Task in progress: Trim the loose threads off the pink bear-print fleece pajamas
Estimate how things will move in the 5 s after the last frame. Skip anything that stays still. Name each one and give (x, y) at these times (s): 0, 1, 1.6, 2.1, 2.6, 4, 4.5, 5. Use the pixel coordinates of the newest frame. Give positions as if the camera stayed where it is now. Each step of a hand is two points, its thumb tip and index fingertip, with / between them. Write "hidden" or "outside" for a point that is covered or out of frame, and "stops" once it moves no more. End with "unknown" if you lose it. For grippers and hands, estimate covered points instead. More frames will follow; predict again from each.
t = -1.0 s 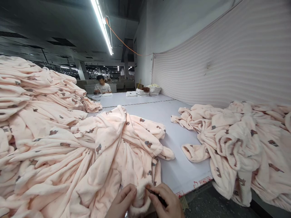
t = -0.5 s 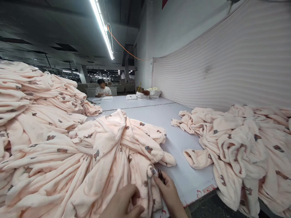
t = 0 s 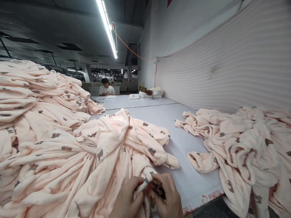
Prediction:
black thread snips: (157, 188) (148, 184) (145, 189) (140, 189) (146, 183) (157, 158) (173, 181) (175, 205)
pink bear-print fleece pajamas: (141, 174) (134, 174) (132, 173) (133, 172) (131, 172) (134, 164) (144, 164) (147, 170)
right hand: (157, 186)/(153, 175) (144, 185)/(142, 179) (140, 191)/(136, 184) (137, 191)/(133, 186) (143, 189)/(141, 189) (155, 157)/(157, 149) (175, 182)/(167, 164) (170, 203)/(167, 191)

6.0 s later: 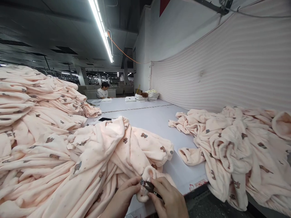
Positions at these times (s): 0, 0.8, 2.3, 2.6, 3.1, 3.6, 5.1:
black thread snips: (150, 188) (159, 190) (168, 200) (169, 192) (153, 190) (161, 181) (152, 177)
pink bear-print fleece pajamas: (139, 165) (138, 164) (139, 168) (138, 169) (134, 170) (132, 168) (139, 159)
left hand: (143, 186)/(149, 177) (144, 177)/(144, 166) (151, 186)/(150, 175) (144, 192)/(150, 190) (136, 190)/(144, 180) (127, 175)/(130, 180) (137, 179)/(140, 174)
right hand: (153, 193)/(148, 181) (155, 187)/(153, 185) (160, 194)/(160, 188) (163, 185)/(161, 184) (150, 190)/(147, 179) (156, 178)/(154, 170) (151, 174)/(146, 169)

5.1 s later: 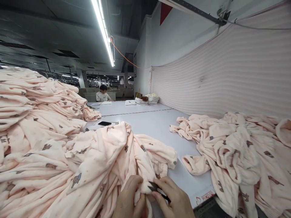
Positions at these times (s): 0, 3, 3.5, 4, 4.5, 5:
black thread snips: (158, 190) hidden hidden (172, 184) (168, 174) (169, 169)
pink bear-print fleece pajamas: (141, 167) hidden (135, 149) (145, 164) (143, 164) (141, 165)

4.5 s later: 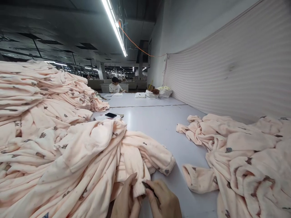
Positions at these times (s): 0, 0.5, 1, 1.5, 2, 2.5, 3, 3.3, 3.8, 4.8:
black thread snips: (150, 190) (156, 181) (156, 187) (154, 184) (156, 183) (174, 167) (177, 171) (180, 174) (165, 173) (172, 168)
pink bear-print fleece pajamas: (135, 163) (133, 164) (133, 164) (134, 164) (134, 163) (138, 156) (145, 157) (146, 157) (145, 158) (141, 158)
left hand: (137, 194)/(134, 176) (142, 180)/(150, 178) (140, 175)/(147, 174) (140, 174)/(147, 172) (143, 173)/(149, 174) (141, 173)/(138, 180) (161, 177)/(162, 170) (163, 175)/(164, 173) (156, 165)/(158, 164) (142, 158)/(139, 162)
right hand: (149, 193)/(145, 183) (153, 180)/(153, 182) (151, 187)/(147, 178) (152, 184)/(147, 176) (153, 183)/(148, 177) (174, 170)/(170, 159) unknown

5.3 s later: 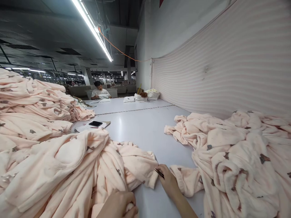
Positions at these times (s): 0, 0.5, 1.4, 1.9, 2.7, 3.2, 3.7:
black thread snips: (160, 173) (163, 194) (152, 193) (153, 171) (151, 170) (149, 170) (143, 182)
pink bear-print fleece pajamas: (130, 170) (132, 171) (127, 174) (128, 170) (128, 168) (126, 171) (122, 173)
right hand: (162, 176)/(156, 170) (158, 186)/(156, 185) (147, 193)/(141, 188) (158, 175)/(153, 170) (146, 177)/(150, 189) (144, 168)/(145, 169) (140, 179)/(143, 184)

